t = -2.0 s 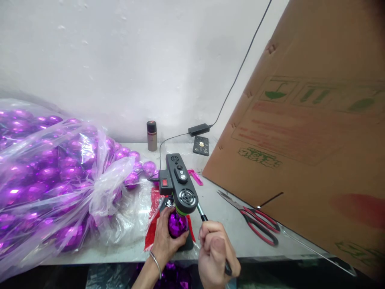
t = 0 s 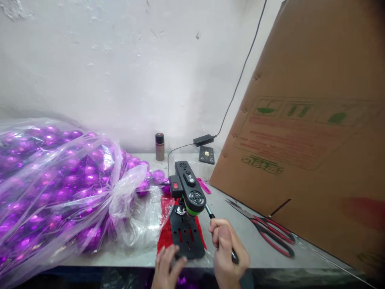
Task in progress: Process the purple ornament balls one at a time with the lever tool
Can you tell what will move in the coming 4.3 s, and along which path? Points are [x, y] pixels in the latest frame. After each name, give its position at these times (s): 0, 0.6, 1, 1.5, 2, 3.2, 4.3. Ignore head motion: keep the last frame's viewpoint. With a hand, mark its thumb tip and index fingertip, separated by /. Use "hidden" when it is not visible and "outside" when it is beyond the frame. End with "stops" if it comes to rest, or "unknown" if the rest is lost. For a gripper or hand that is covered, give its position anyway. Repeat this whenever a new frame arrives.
press lever with black grip: [221, 235] [222, 236] [224, 233] [226, 227] [226, 231] [226, 243] [224, 240]
purple ornament ball: [142, 188] [149, 191] [163, 220] [168, 221] [186, 233] [186, 231] [187, 228]
right hand: [223, 226]/[213, 248] [221, 226]/[214, 249] [224, 219]/[217, 246] [222, 212]/[216, 237] [220, 218]/[215, 239] [225, 233]/[216, 254] [226, 233]/[213, 252]

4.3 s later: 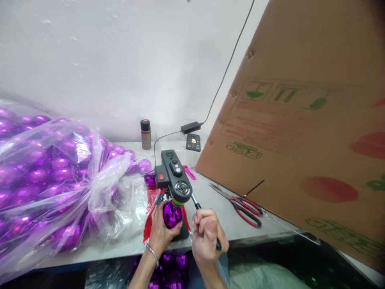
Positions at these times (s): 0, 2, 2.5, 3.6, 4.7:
press lever with black grip: [207, 226] [210, 213] [210, 216] [208, 227] [207, 224]
purple ornament ball: [150, 178] [157, 212] [171, 218] [172, 217] [173, 214]
left hand: [177, 221]/[166, 202] [155, 210]/[155, 205] [173, 228]/[162, 207] [177, 225]/[164, 205] [178, 222]/[167, 203]
right hand: [209, 219]/[196, 237] [209, 198]/[203, 225] [206, 203]/[199, 226] [205, 220]/[197, 237] [211, 218]/[197, 235]

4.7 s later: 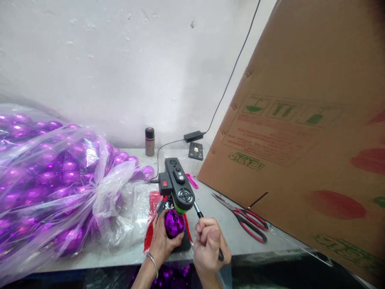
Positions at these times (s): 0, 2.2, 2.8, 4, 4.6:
press lever with black grip: [209, 234] [209, 232] [213, 223] [212, 235] [210, 236]
purple ornament ball: [147, 173] [150, 184] [169, 224] [175, 224] [175, 224]
left hand: [180, 232]/[168, 211] [146, 177]/[151, 182] [173, 232]/[159, 212] [180, 234]/[169, 211] [179, 233]/[168, 211]
right hand: [214, 227]/[199, 245] [208, 220]/[200, 243] [212, 209]/[205, 236] [209, 225]/[201, 246] [211, 227]/[200, 247]

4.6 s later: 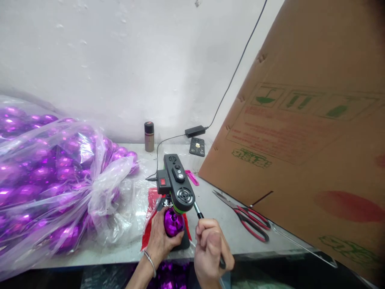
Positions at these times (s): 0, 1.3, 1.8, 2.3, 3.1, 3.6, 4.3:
press lever with black grip: [211, 239] hidden hidden [214, 228] [214, 230] [214, 231] [216, 226]
purple ornament ball: [133, 169] [133, 169] hidden hidden [173, 226] [160, 216] [170, 222]
left hand: [177, 230]/[168, 208] [146, 205]/[145, 196] unknown

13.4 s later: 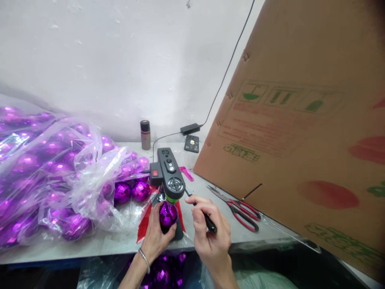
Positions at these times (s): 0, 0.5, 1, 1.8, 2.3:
press lever with black grip: [203, 214] [201, 224] [200, 223] [202, 225] [204, 215]
right hand: [197, 207]/[190, 218] [198, 219]/[190, 232] [202, 216]/[190, 236] [201, 218]/[192, 237] [202, 201]/[193, 227]

